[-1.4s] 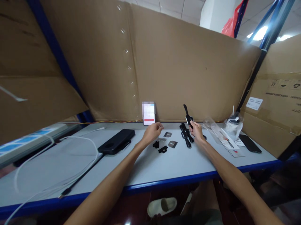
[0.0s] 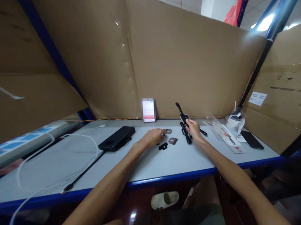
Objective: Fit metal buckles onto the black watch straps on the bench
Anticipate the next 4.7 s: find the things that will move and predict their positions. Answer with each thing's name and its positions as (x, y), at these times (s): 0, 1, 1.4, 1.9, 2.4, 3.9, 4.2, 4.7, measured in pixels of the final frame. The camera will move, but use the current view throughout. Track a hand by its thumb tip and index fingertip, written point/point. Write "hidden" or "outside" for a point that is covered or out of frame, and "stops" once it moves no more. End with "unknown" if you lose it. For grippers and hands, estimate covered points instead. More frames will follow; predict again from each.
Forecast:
black strap watch: (183, 118) (175, 128) (174, 129) (174, 130) (174, 131) (173, 130) stops
left hand: (164, 136)/(165, 137) (171, 128)/(170, 131) (167, 132)/(171, 131) (172, 131)/(170, 134) (170, 132)/(172, 132) (170, 130)/(175, 127) stops
right hand: (185, 118)/(186, 125) (176, 128)/(177, 135) (175, 130)/(176, 136) (175, 131)/(176, 136) (174, 130)/(176, 137) (172, 133)/(175, 137) stops

